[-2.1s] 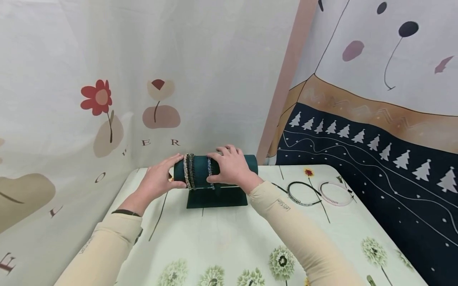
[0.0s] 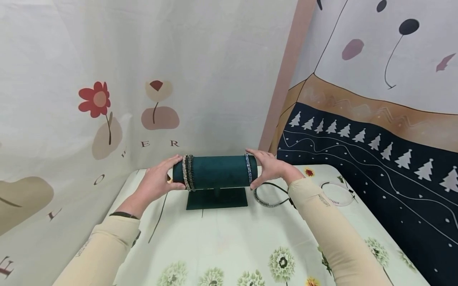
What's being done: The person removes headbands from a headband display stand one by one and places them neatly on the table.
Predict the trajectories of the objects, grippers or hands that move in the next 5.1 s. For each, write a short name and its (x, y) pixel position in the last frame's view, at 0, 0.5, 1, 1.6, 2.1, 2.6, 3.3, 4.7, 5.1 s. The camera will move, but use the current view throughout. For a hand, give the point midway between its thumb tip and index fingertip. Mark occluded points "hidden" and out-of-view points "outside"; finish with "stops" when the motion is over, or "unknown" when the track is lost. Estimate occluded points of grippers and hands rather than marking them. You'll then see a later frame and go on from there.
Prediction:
blue beaded headband: (249, 169) (249, 168) (253, 168) (270, 172) (310, 176) (297, 185) (263, 222) (267, 226) (267, 226)
right hand: (242, 168) (239, 168) (241, 167) (261, 168) (307, 172) (290, 181) (258, 219) (259, 222) (259, 222)

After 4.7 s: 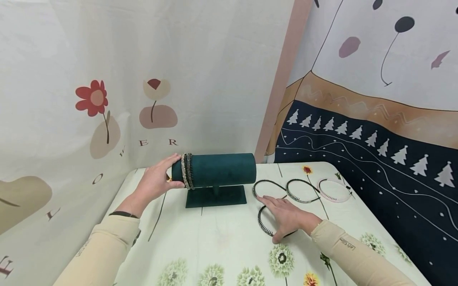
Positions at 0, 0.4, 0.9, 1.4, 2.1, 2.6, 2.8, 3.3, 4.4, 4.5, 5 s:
dark brown beaded headband: (188, 170) (188, 170) (188, 170) (188, 170) (188, 170) (188, 170) (188, 170) (189, 171) (197, 171) (199, 171) (209, 171)
right hand: (258, 219) (258, 220) (260, 211) (268, 166) (256, 153) (222, 155) (200, 165) (180, 173) (190, 172) (192, 172) (202, 171)

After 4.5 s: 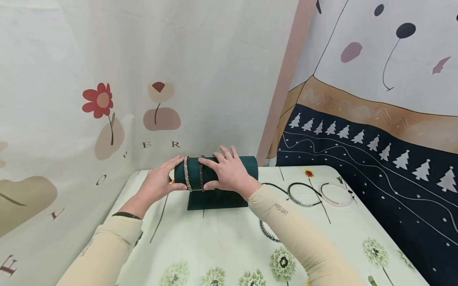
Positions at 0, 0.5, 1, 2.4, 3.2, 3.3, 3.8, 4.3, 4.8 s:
dark brown beaded headband: (201, 173) (211, 173) hidden (227, 171) stops
right hand: (195, 173) (204, 173) unknown

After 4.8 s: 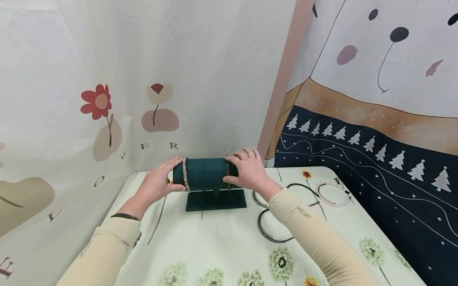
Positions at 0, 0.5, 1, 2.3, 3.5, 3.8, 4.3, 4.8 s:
dark brown beaded headband: (228, 172) (232, 171) (234, 171) (243, 171) (251, 171) stops
right hand: (218, 169) (221, 168) (224, 168) (233, 167) (241, 167) stops

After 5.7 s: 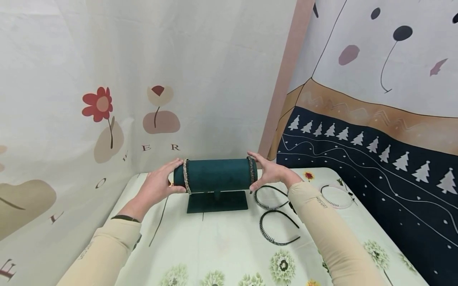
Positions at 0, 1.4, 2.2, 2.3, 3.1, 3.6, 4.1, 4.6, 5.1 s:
dark brown beaded headband: (252, 172) (254, 171) (256, 171) (256, 172) (266, 171) (289, 176) (306, 190) (311, 197) (311, 218)
right hand: (242, 170) (244, 169) (249, 167) (249, 167) (262, 164) (283, 169) (298, 192) (304, 198) (306, 218)

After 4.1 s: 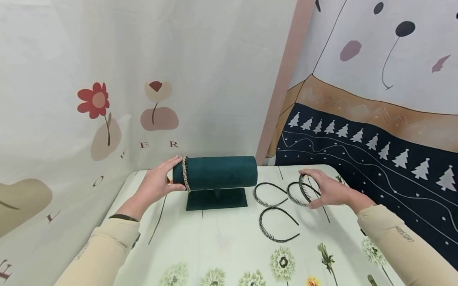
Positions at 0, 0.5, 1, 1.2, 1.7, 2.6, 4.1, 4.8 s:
dark brown beaded headband: (306, 188) (314, 197) (315, 216) (315, 221) (315, 223) (314, 224) (323, 225) (323, 225)
right hand: (298, 190) (305, 196) (306, 216) (306, 220) (305, 222) (305, 224) (295, 208) (274, 182)

